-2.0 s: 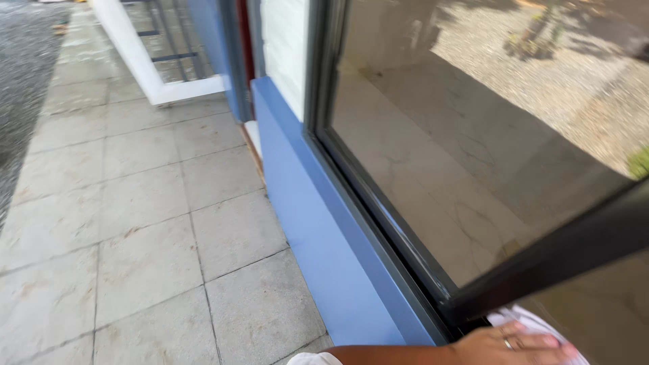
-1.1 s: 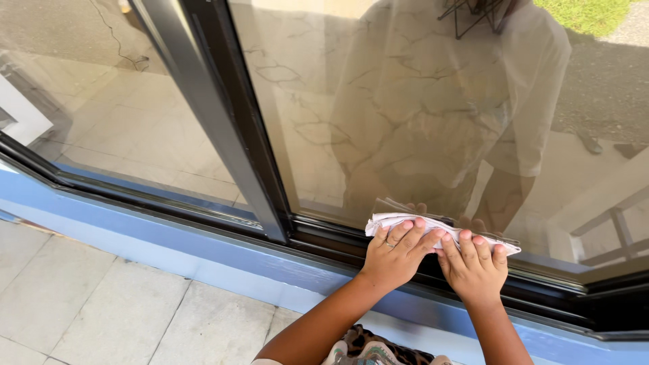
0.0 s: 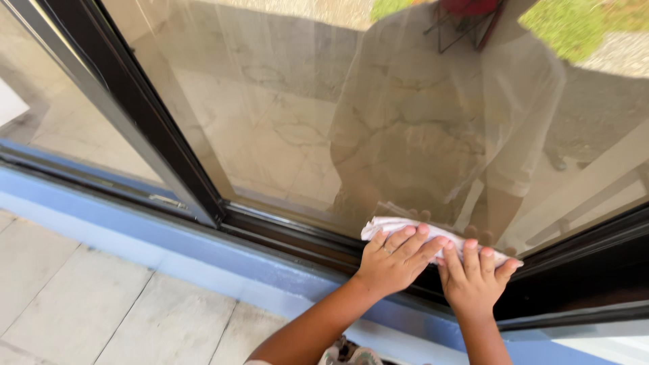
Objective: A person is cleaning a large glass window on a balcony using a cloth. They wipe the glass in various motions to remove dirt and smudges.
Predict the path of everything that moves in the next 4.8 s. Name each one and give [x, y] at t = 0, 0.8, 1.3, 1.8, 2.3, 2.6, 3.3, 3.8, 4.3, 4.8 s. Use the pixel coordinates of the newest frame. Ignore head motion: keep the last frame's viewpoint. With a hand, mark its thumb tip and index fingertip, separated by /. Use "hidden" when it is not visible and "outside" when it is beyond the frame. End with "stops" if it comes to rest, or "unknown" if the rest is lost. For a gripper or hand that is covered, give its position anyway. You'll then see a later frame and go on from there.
white cleaning cloth: [439, 242] [411, 234] [328, 206] [273, 186] [269, 188] [275, 191] [333, 205] [407, 222] [446, 231] [455, 228]
left hand: [434, 263]/[443, 247] [406, 252]/[415, 237] [322, 227]/[322, 204] [266, 209]/[263, 184] [265, 208]/[263, 186] [273, 209]/[269, 187] [330, 222]/[332, 199] [402, 240]/[412, 219] [442, 250]/[459, 231] [456, 251]/[476, 231]
right hand: [440, 267]/[449, 249] [414, 258]/[424, 242] [332, 231]/[334, 210] [279, 213]/[277, 189] [276, 212]/[270, 192] [284, 214]/[278, 194] [343, 227]/[340, 207] [410, 247]/[414, 225] [447, 256]/[454, 234] [457, 255]/[472, 230]

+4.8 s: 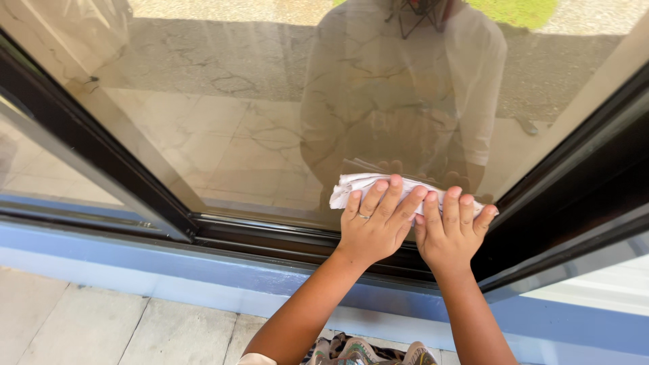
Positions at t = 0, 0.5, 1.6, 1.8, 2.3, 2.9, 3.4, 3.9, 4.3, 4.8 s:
white cleaning cloth: [412, 199] [406, 193] [239, 168] [223, 168] [206, 158] [195, 151] [226, 157] [325, 175] [380, 188] [412, 191]
left hand: [414, 220]/[426, 197] [408, 217]/[423, 195] [243, 193]/[237, 165] [227, 190]/[218, 163] [207, 182]/[195, 152] [198, 172]/[185, 141] [231, 178]/[222, 148] [321, 196]/[330, 169] [376, 210]/[396, 184] [415, 213]/[433, 188]
right hand: [421, 225]/[429, 198] [418, 222]/[437, 194] [254, 195]/[250, 166] [234, 193]/[225, 165] [214, 181]/[201, 153] [203, 171]/[192, 143] [246, 177]/[239, 154] [343, 202]/[356, 176] [395, 215]/[416, 195] [428, 218]/[449, 194]

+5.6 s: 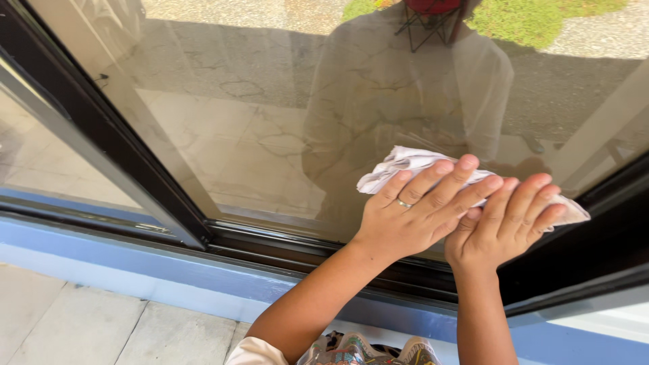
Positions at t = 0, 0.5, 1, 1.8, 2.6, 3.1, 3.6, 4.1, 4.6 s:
white cleaning cloth: [469, 189] [403, 161] [271, 131] [210, 110] [278, 122] [433, 141] [516, 148] [534, 121] [506, 117]
left hand: [475, 214]/[496, 188] [406, 192]/[416, 156] [263, 163]/[261, 120] [210, 140]/[200, 97] [276, 153]/[279, 105] [433, 174]/[447, 126] [520, 182]/[545, 134] [544, 166]/[590, 110] [517, 152]/[548, 98]
right hand: [476, 220]/[516, 190] [409, 193]/[442, 155] [268, 164]/[276, 115] [200, 139]/[200, 87] [291, 156]/[302, 104] [446, 179]/[474, 127] [525, 186]/[566, 134] [543, 171]/[599, 112] [513, 157]/[582, 96]

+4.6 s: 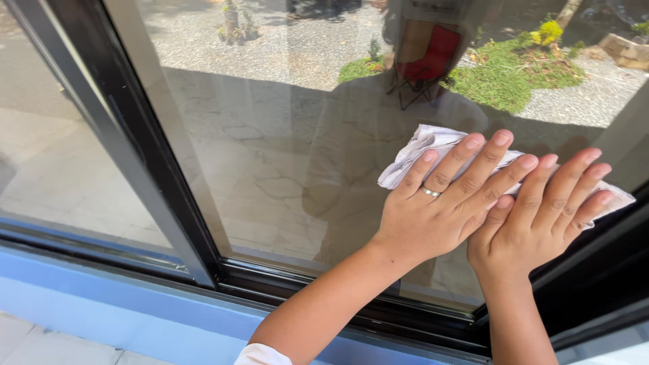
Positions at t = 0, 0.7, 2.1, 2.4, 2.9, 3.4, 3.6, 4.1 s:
white cleaning cloth: [499, 176] [283, 151] [340, 123] [435, 132] [538, 163] [566, 131] [559, 121] [490, 98]
left hand: [510, 204]/[530, 165] [277, 180]/[279, 142] [340, 153]/[347, 103] [433, 162]/[450, 111] [549, 196]/[578, 147] [590, 172]/[621, 112] [589, 164]/[616, 107] [532, 145]/[560, 89]
right hand: [507, 207]/[553, 164] [280, 184]/[291, 135] [348, 155]/[368, 98] [445, 168]/[473, 109] [551, 201]/[587, 146] [581, 177]/[628, 110] [584, 174]/[631, 100] [529, 147]/[578, 87]

